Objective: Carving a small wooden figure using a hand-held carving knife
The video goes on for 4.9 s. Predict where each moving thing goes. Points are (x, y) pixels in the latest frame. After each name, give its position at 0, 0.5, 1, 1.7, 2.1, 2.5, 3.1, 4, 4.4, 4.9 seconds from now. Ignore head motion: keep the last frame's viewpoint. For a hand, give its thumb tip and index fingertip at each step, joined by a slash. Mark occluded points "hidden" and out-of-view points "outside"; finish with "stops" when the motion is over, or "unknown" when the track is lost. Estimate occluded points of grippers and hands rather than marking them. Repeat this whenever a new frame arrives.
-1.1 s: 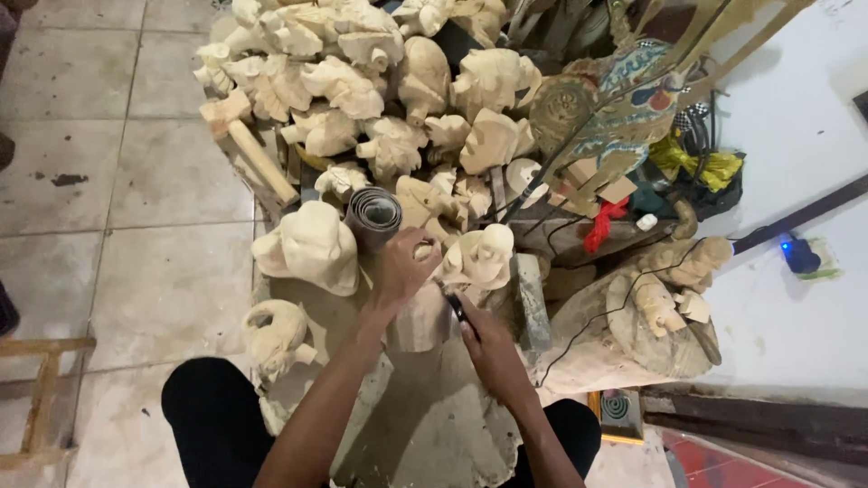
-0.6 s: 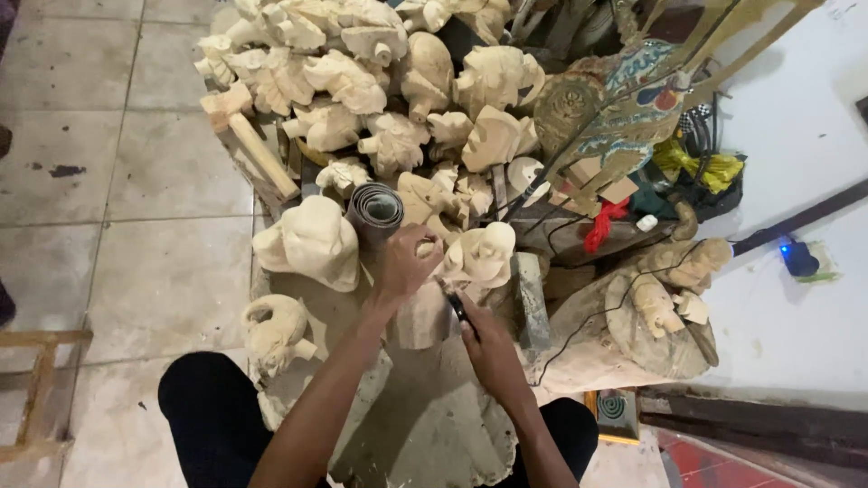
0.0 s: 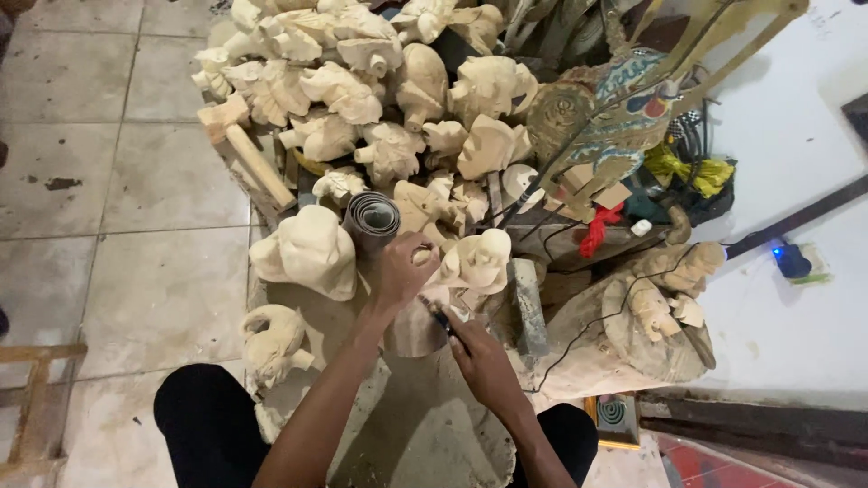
black-handled carving tool: (442, 319) (453, 315) (463, 307) (478, 289) (474, 287) (478, 285) (478, 284) (480, 289) stops
right hand: (450, 339)/(443, 306) (457, 333)/(453, 299) (469, 322)/(459, 293) (474, 300)/(453, 278) (468, 300)/(445, 278) (474, 298)/(452, 278) (470, 296)/(450, 278) (471, 301)/(450, 282) stops

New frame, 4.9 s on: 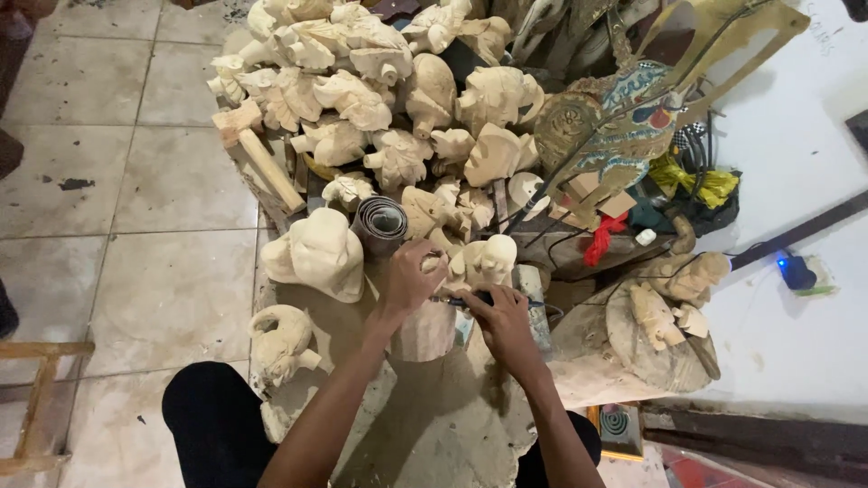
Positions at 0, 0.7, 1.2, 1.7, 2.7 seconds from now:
left hand: (446, 259)/(442, 258) (445, 259)/(444, 258) (446, 260)/(444, 257) (442, 287)/(441, 261) (427, 284)/(420, 256)
right hand: (470, 309)/(455, 289) (473, 308)/(460, 289) (474, 309)/(461, 290) (492, 312)/(483, 289) (480, 316)/(472, 294)

